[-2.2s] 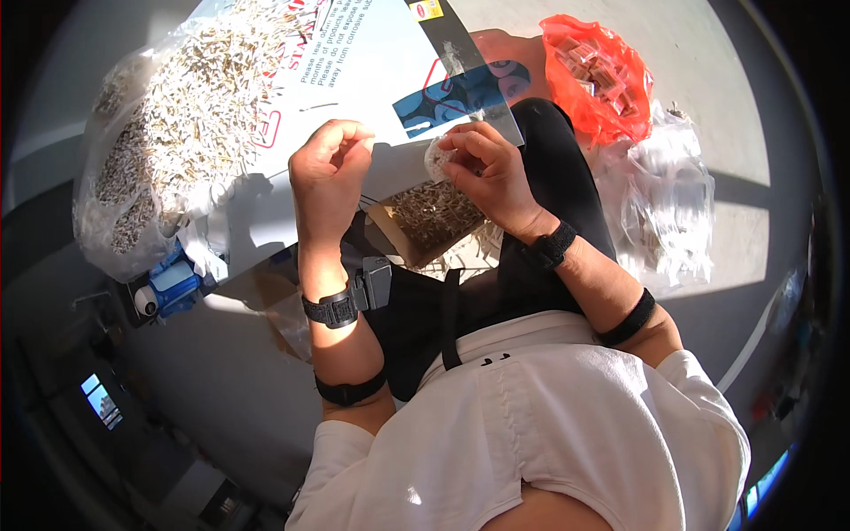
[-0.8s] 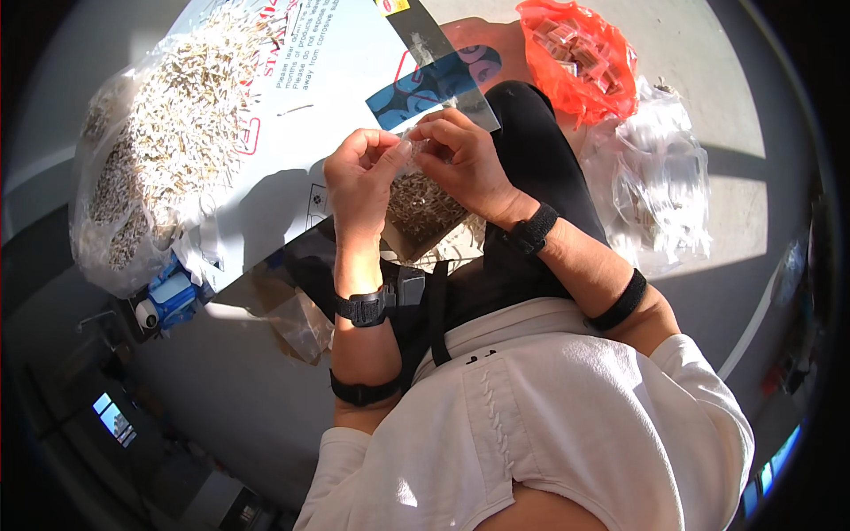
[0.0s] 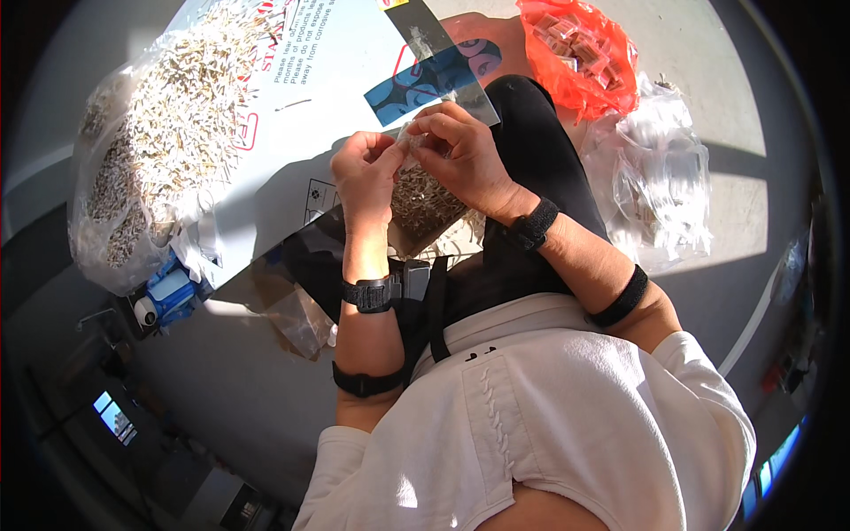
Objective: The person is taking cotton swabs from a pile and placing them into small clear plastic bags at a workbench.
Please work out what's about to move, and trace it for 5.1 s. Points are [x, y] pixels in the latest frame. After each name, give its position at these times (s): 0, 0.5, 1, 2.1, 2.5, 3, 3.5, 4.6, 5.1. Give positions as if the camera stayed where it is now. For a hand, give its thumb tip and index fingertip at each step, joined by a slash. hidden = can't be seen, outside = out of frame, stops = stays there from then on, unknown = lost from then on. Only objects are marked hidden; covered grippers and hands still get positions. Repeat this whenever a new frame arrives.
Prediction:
small clear plastic bag of cotton swabs: [409, 143] [412, 147] [419, 147] [416, 148] [417, 142] [409, 166] [405, 228] [411, 216] [406, 201]
left hand: [402, 140]/[396, 143] [422, 166]/[404, 146] [411, 165]/[405, 161] [401, 143]/[396, 146] [391, 151]/[380, 156] [379, 162]/[371, 170] [366, 200]/[367, 208] [393, 221]/[381, 232] [383, 205]/[374, 215]
right hand: [418, 151]/[411, 132] [442, 136]/[412, 123] [445, 139]/[427, 140] [413, 134]/[416, 128] [416, 171]/[395, 142] [405, 195]/[396, 181] [400, 252]/[383, 228] [420, 224]/[386, 195] [411, 197]/[387, 179]

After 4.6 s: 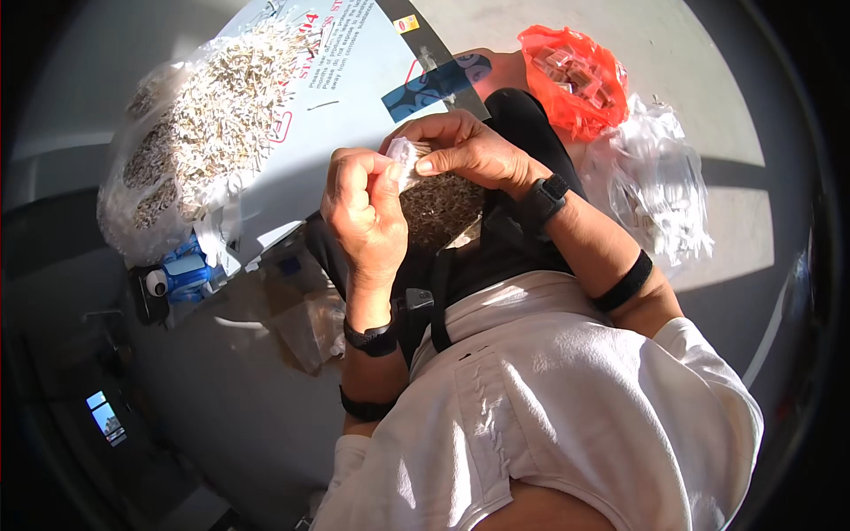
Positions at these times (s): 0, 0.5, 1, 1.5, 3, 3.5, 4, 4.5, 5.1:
small clear plastic bag of cotton swabs: [409, 163] [406, 154] [408, 138] [424, 129] [423, 132] [423, 139] [428, 138] stops
left hand: [394, 162]/[383, 168] [387, 152]/[379, 161] [390, 136]/[388, 140] [397, 132]/[393, 136] [401, 120]/[402, 129] [415, 121]/[414, 131] [423, 118]/[420, 128] [417, 119]/[415, 128] [400, 128]/[402, 126]
right hand: [416, 173]/[391, 153] [410, 152]/[393, 141] [421, 134]/[420, 128] [430, 118]/[428, 109] [434, 118]/[430, 110] [423, 128]/[421, 127] [414, 116]/[424, 123] [423, 116]/[427, 126] [435, 113]/[429, 110]

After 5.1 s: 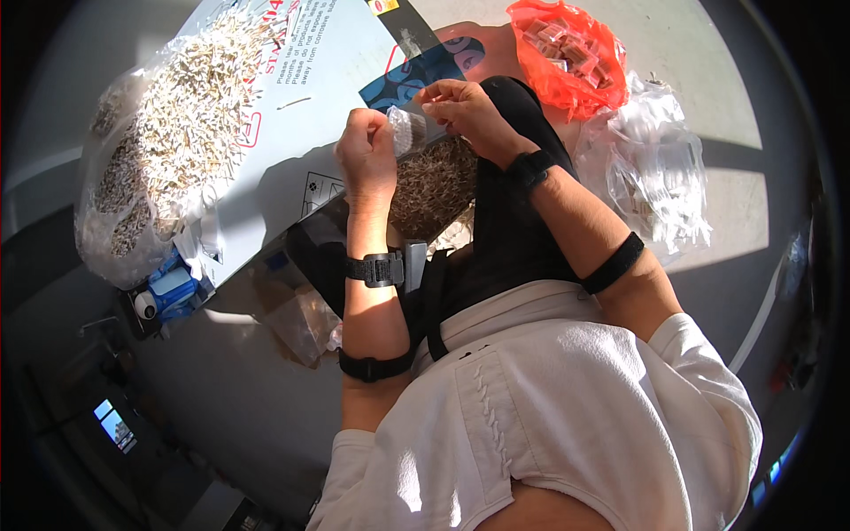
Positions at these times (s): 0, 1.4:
left hand: [381, 127]/[382, 124] [373, 142]/[364, 140]
right hand: [420, 107]/[412, 103] [418, 125]/[409, 121]

